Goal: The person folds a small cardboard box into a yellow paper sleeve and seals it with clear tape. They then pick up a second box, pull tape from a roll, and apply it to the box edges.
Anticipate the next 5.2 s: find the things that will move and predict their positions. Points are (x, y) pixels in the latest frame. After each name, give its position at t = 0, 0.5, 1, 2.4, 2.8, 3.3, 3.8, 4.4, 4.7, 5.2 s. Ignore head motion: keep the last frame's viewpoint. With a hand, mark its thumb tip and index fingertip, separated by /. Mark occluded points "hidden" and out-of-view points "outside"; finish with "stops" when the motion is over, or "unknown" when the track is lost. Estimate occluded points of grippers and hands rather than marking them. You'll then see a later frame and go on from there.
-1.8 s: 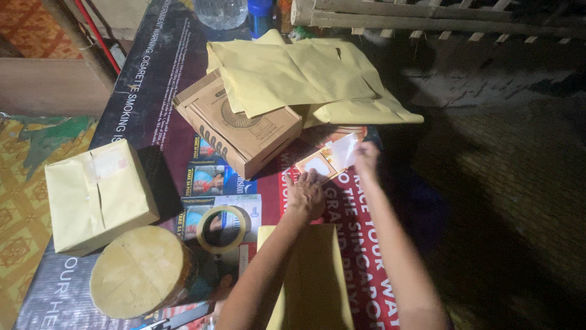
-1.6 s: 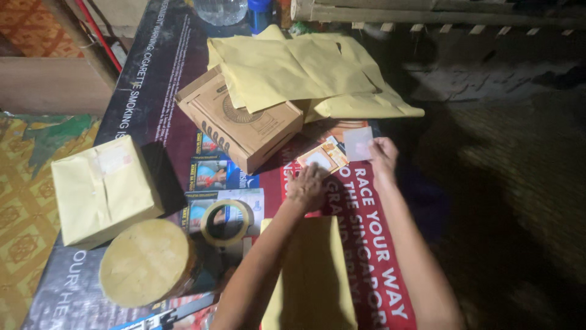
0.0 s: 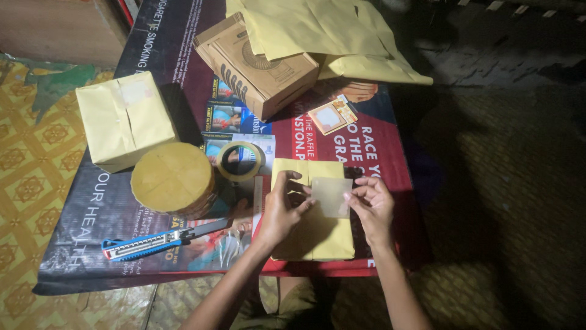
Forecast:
translucent white sticky note: (331, 197) (326, 184) (324, 176) (324, 173) (325, 178) (326, 185) (328, 192) stops
left hand: (314, 200)/(300, 178) (311, 188)/(303, 169) (312, 177)/(302, 165) (310, 177)/(304, 154) (310, 185)/(315, 166) (322, 178)/(312, 163) (302, 218)/(294, 192) (287, 250)/(275, 217) (279, 250)/(268, 221) (278, 248)/(269, 223)
right hand: (346, 195)/(356, 182) (340, 181)/(348, 171) (338, 175)/(344, 166) (334, 172)/(344, 163) (339, 181)/(331, 165) (339, 181)/(339, 164) (342, 199)/(338, 186) (354, 216)/(354, 202) (364, 214)/(362, 208) (360, 217)/(359, 212)

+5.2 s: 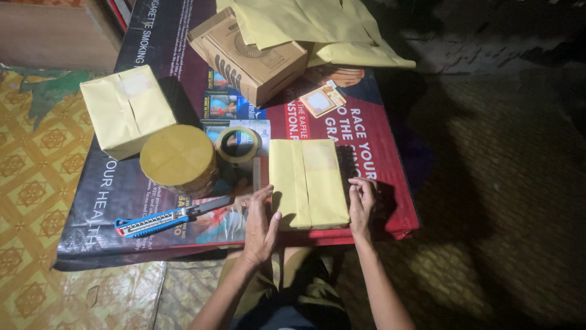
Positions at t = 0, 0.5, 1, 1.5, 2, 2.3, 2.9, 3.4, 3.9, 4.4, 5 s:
flat box wrapped in yellow paper: (308, 183) (308, 183) (308, 183) (308, 187) (316, 188) (315, 189) (316, 189) (320, 189) (319, 190) (320, 188) (317, 182)
left hand: (279, 212)/(270, 190) (282, 217)/(275, 196) (292, 222)/(272, 192) (293, 226)/(271, 192) (291, 235)/(276, 203) (290, 236)/(277, 204) (291, 226)/(277, 189) (304, 232)/(281, 191) (294, 223)/(268, 182) (292, 218)/(272, 182) (297, 221)/(276, 184)
right hand: (352, 187)/(351, 182) (354, 186)/(352, 183) (351, 188)/(347, 185) (342, 197)/(342, 180) (345, 217)/(356, 190) (350, 219)/(357, 192) (339, 220)/(354, 193) (342, 223)/(358, 194) (339, 228)/(361, 196) (339, 228)/(360, 196) (338, 224)/(353, 197)

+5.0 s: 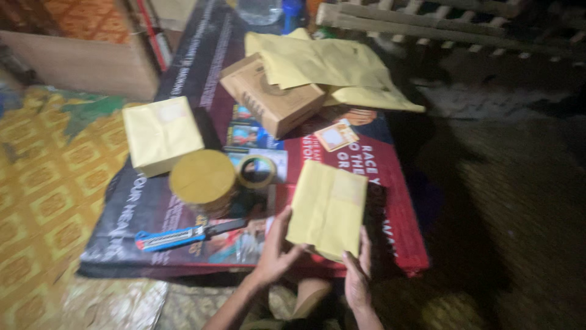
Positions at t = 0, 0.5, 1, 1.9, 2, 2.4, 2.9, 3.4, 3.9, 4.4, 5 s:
flat box wrapped in yellow paper: (328, 209) (320, 214) (310, 200) (154, 95) (159, 106) (166, 107) (200, 98) stops
box wrapped in pale yellow paper: (163, 134) (163, 134) (163, 134) (163, 134) (163, 134) (172, 140) (209, 133) (212, 137) stops
brown cardboard clip fan box: (272, 95) (272, 95) (272, 95) (272, 95) (272, 95) (272, 95) (272, 95) (279, 90) (275, 82) (270, 51) (333, 163)
left hand: (306, 244)/(289, 207) (305, 255)/(276, 215) (291, 256)/(264, 212) (130, 129)/(119, 112) (138, 135)/(126, 121) (142, 131)/(135, 123) (179, 120)/(169, 114) (283, 153)/(266, 124) (287, 108)/(263, 111) (315, 103)/(284, 73) (312, 212)/(287, 169)
right hand: (345, 252)/(361, 226) (340, 249)/(356, 223) (332, 252)/(350, 214) (198, 92)/(187, 88) (196, 98)/(188, 95) (201, 106)/(192, 106) (230, 103)/(224, 98) (317, 91)/(329, 83) (316, 87)/(322, 85) (327, 100)/(321, 96) (376, 206)/(387, 186)

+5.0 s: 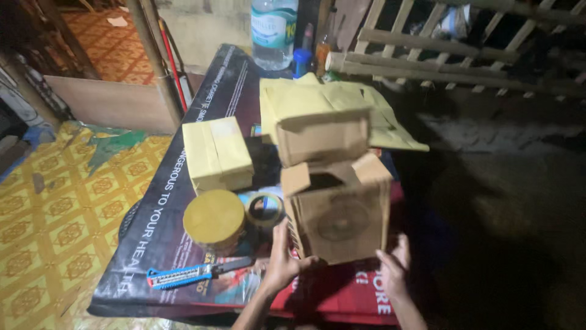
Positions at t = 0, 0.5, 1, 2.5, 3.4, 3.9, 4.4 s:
brown cardboard clip fan box: (337, 206) (358, 247) stops
left hand: (316, 261)/(290, 217) (313, 268)/(292, 220) (324, 263)/(324, 233) (326, 253)/(322, 236) (323, 264)/(327, 247) (319, 260)/(321, 248) (318, 260)/(321, 248)
right hand: (382, 252)/(393, 229) (393, 259)/(397, 235) (419, 261)/(441, 212) (405, 250)/(408, 240) (388, 262)/(395, 252) (376, 258)/(379, 245) (392, 253)/(392, 244)

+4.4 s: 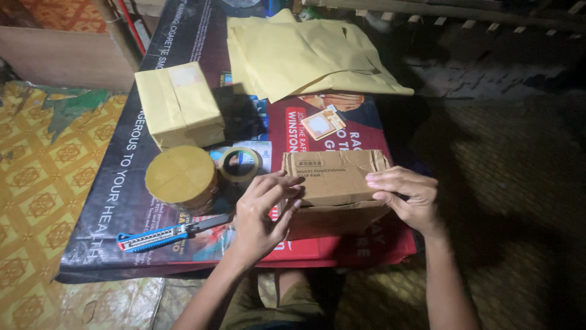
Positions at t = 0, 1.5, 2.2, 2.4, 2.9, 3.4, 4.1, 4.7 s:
left hand: (296, 202)/(298, 190) (298, 220)/(299, 203) (305, 222)/(306, 204) (312, 226)/(301, 187) (311, 232)/(271, 175) (229, 249)/(224, 240) (199, 216)/(190, 190) (205, 217)/(191, 191)
right hand: (372, 194)/(372, 184) (371, 214)/(379, 208) (363, 217)/(372, 204) (358, 220)/(370, 196) (331, 242)/(340, 224) (239, 182)/(237, 186) (226, 178)/(229, 180) (231, 218)/(237, 215)

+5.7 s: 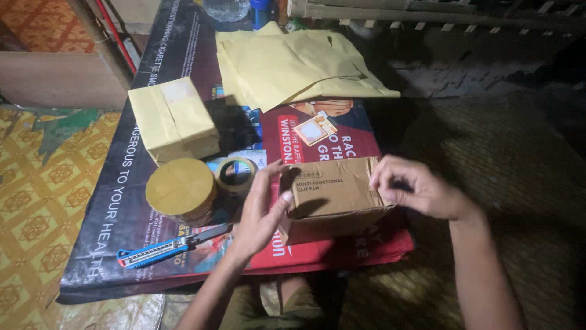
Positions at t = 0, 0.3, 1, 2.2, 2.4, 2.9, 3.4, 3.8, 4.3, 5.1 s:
left hand: (291, 195)/(283, 165) (303, 203)/(290, 168) (304, 207)/(289, 172) (310, 214)/(289, 171) (309, 215)/(289, 173) (309, 218)/(289, 173) (308, 217)/(288, 173) (306, 215)/(288, 174) (305, 212)/(290, 171) (288, 198)/(271, 167)
right hand: (379, 198)/(388, 196) (362, 223)/(368, 212) (350, 221)/(359, 202) (346, 222)/(355, 201) (346, 225)/(355, 201) (345, 212)/(351, 203) (343, 214)/(352, 199) (342, 200)/(355, 185) (343, 188)/(357, 178) (379, 205)/(363, 193)

